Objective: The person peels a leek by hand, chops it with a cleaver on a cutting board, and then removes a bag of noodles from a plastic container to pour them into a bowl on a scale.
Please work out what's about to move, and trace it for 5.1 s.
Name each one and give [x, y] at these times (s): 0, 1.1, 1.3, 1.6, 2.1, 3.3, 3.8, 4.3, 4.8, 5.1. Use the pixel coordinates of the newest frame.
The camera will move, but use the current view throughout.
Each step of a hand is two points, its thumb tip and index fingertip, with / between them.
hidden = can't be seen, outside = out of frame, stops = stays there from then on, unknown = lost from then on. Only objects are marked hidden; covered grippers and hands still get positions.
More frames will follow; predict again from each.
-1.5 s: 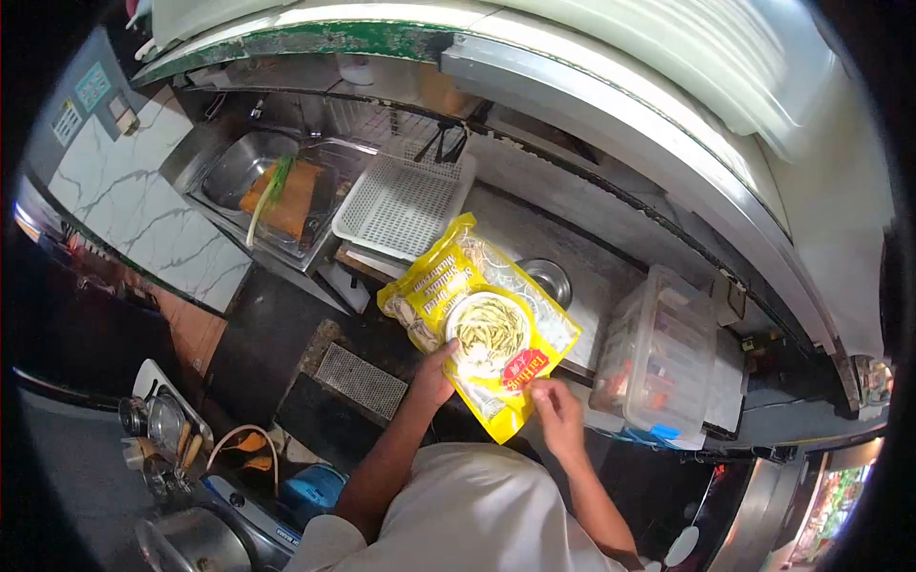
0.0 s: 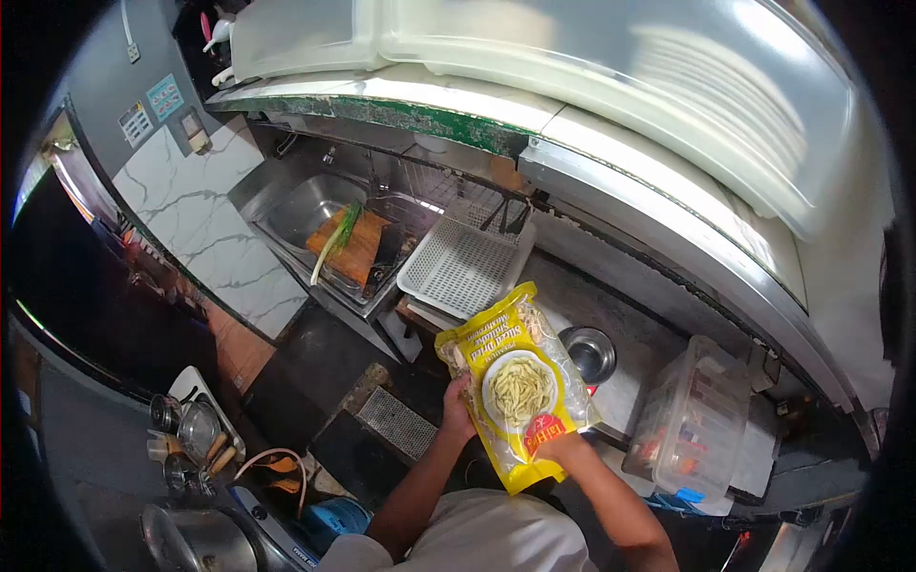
yellow bag of dried mushroom slices: [515, 386] [502, 426] [508, 426] [499, 416] [508, 391] [355, 448] [436, 522] [413, 533] [444, 492] [430, 463]
single dried mushroom slice: hidden hidden hidden hidden hidden hidden [467, 424] [467, 430] [467, 441] [465, 461]
bunch of dried mushroom slices: hidden hidden hidden hidden [560, 364] [590, 360] stops
left hand: [463, 373]/[487, 362] [454, 408]/[477, 400] [465, 406]/[485, 399] [463, 408]/[482, 400] [460, 398]/[477, 390] [336, 452]/[349, 439] [421, 519]/[431, 513] [444, 476]/[452, 474] [407, 497]/[418, 490] [390, 463]/[405, 452]
right hand: [510, 430]/[507, 401] [496, 445]/[490, 426] [504, 447]/[499, 430] [522, 422]/[516, 414] [557, 364]/[547, 350] [514, 448]/[513, 448] [506, 451]/[509, 451] [477, 432]/[477, 430] [473, 437]/[474, 435] [477, 470]/[473, 464]

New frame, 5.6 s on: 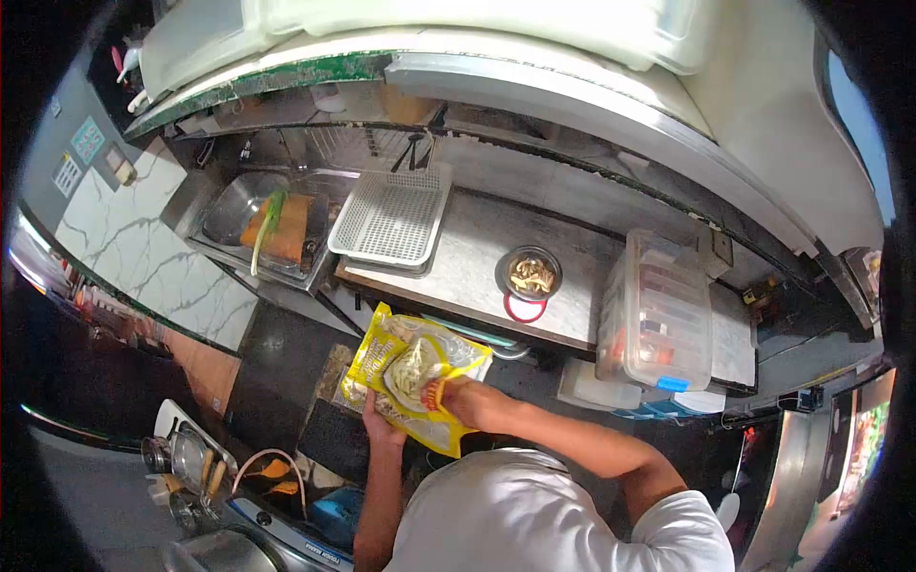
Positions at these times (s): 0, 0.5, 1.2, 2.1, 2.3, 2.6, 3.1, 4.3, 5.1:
yellow bag of dried mushroom slices: [415, 375] [457, 384] [455, 378] [422, 372] [425, 370] [430, 375] [431, 380] [444, 393] [443, 359]
left hand: [370, 383]/[389, 367] [405, 377]/[426, 366] [411, 379]/[429, 368] [381, 393]/[397, 380] [382, 394]/[397, 381] [388, 390]/[404, 376] [387, 391]/[403, 377] [386, 389]/[408, 376] [393, 373]/[406, 357]
right hand: [441, 401]/[438, 399] [458, 412]/[462, 409] [461, 390]/[456, 378] [543, 249]/[545, 244] [551, 241]/[552, 238] [491, 363]/[474, 358] [470, 386]/[461, 378] [439, 416]/[430, 403] [494, 324]/[487, 318]

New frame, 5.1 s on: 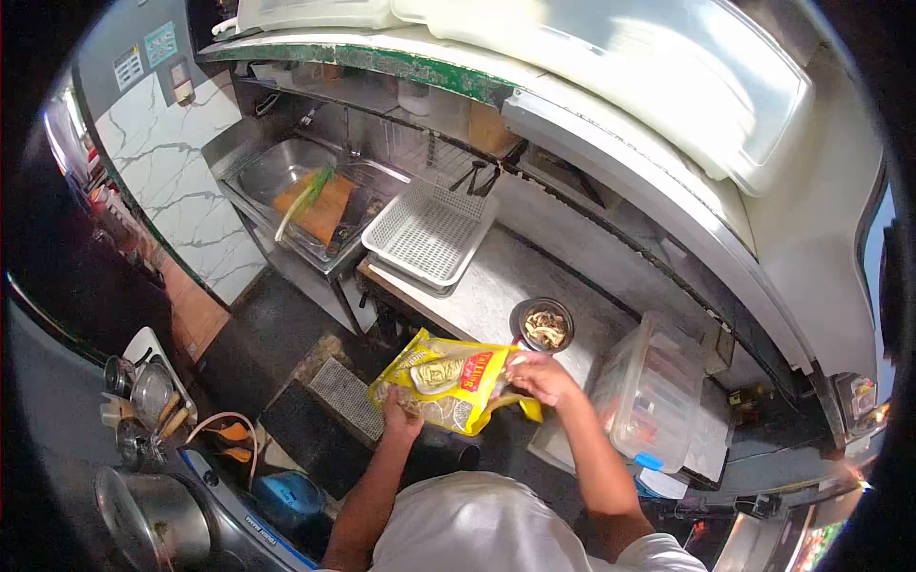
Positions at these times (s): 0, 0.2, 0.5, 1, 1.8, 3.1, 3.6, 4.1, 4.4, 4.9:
yellow bag of dried mushroom slices: [444, 382] [445, 375] [433, 390] [407, 397] [419, 392] [458, 414] [454, 410] [461, 407] [444, 397] [441, 398]
left hand: [392, 381]/[409, 370] [389, 377]/[407, 365] [372, 389]/[394, 377] [350, 398]/[370, 384] [361, 396]/[384, 382] [398, 396]/[417, 388] [393, 401]/[411, 392] [402, 400]/[423, 391] [391, 398]/[411, 388] [381, 399]/[401, 388]
right hand: [510, 365]/[505, 357] [553, 321]/[550, 315] [552, 314]/[554, 308] [576, 295]/[571, 293] [486, 421]/[471, 415] [465, 454]/[459, 444] [461, 434]/[455, 422] [469, 425]/[467, 410] [537, 368]/[532, 361] [576, 307]/[574, 302]

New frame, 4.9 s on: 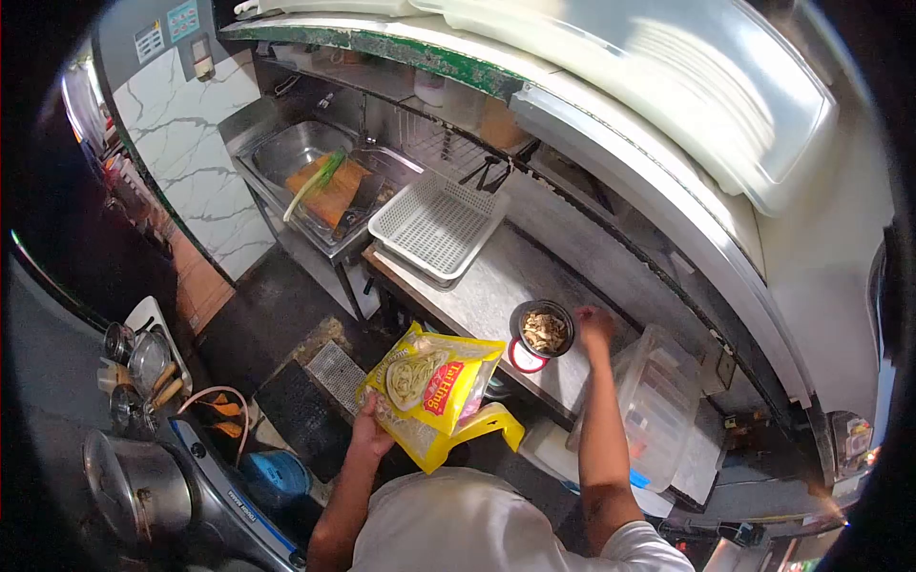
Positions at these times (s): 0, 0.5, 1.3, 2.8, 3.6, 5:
yellow bag of dried mushroom slices: [431, 392] [423, 388] [414, 392] [565, 544] outside [661, 538]
small steel bowl: [545, 329] [545, 329] [544, 329] [516, 257] stops
clear plastic lidded box with blue latches: [648, 408] [648, 408] [648, 408] [648, 408] [661, 422] [689, 424]
bunch of dried mushroom slices: [544, 332] [544, 332] [544, 330] [516, 258] stops
left hand: [371, 388]/[392, 378] [366, 386]/[388, 377] [357, 395]/[376, 384] [556, 450]/[564, 427] [640, 480]/[659, 475] [716, 465]/[715, 464]
right hand: [578, 313]/[576, 308] [588, 305]/[588, 303] [554, 344]/[561, 351] outside/[582, 556] outside/[656, 570] [664, 555]/[673, 530]

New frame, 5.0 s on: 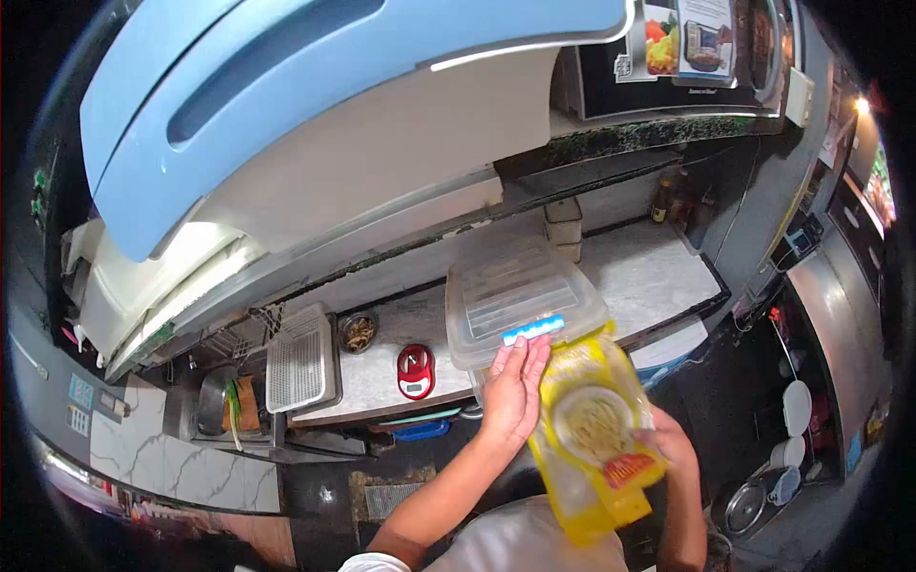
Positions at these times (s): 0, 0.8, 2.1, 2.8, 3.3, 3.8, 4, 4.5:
yellow bag of dried mushroom slices: [594, 429] [523, 321] [537, 343] hidden hidden hidden hidden hidden
clear plastic lidded box with blue latches: [518, 312] [524, 321] [518, 335] [628, 462] [585, 423] [572, 397] stops
left hand: [516, 338]/[524, 335] [520, 379]/[536, 375] [481, 339]/[472, 337] [601, 461]/[594, 458] [566, 424]/[560, 416] [515, 484]/[510, 477] [449, 517]/[446, 508] [387, 539]/[391, 532]
right hand: [633, 434]/[626, 398] [596, 393]/[592, 380] [587, 373]/[606, 360] [696, 467]/[693, 476] [643, 431]/[648, 430] [614, 376]/[615, 371] [581, 422]/[587, 420] [455, 466]/[456, 463]

